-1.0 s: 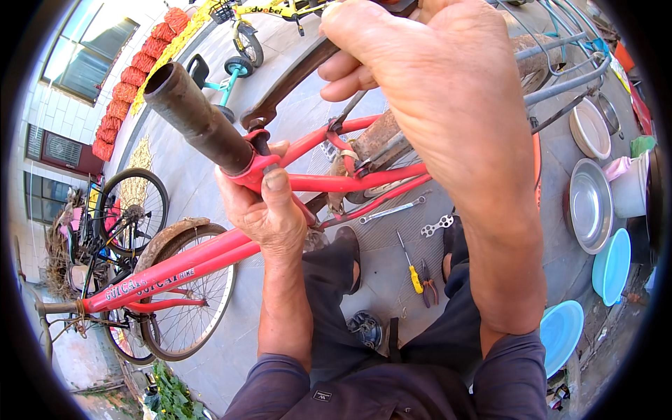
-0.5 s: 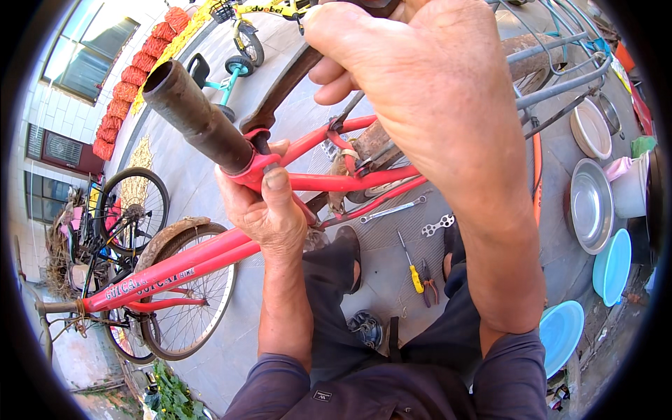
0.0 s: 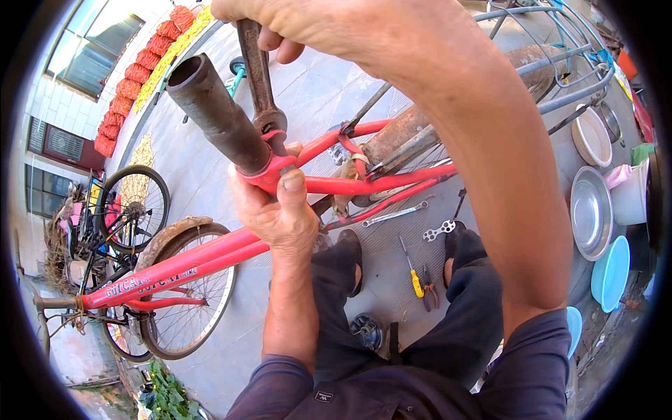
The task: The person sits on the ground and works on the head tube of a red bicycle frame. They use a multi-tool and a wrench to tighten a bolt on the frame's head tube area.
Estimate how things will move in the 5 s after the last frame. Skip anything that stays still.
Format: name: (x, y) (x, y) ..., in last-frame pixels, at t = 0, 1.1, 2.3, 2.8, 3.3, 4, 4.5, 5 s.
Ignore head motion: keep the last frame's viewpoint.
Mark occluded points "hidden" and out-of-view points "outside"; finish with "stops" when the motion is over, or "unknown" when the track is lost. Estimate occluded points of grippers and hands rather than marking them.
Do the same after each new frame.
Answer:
rusty open-end wrench: hidden (313, 68) (247, 69) (314, 35) (314, 64) (302, 72) (231, 42) (341, 58)

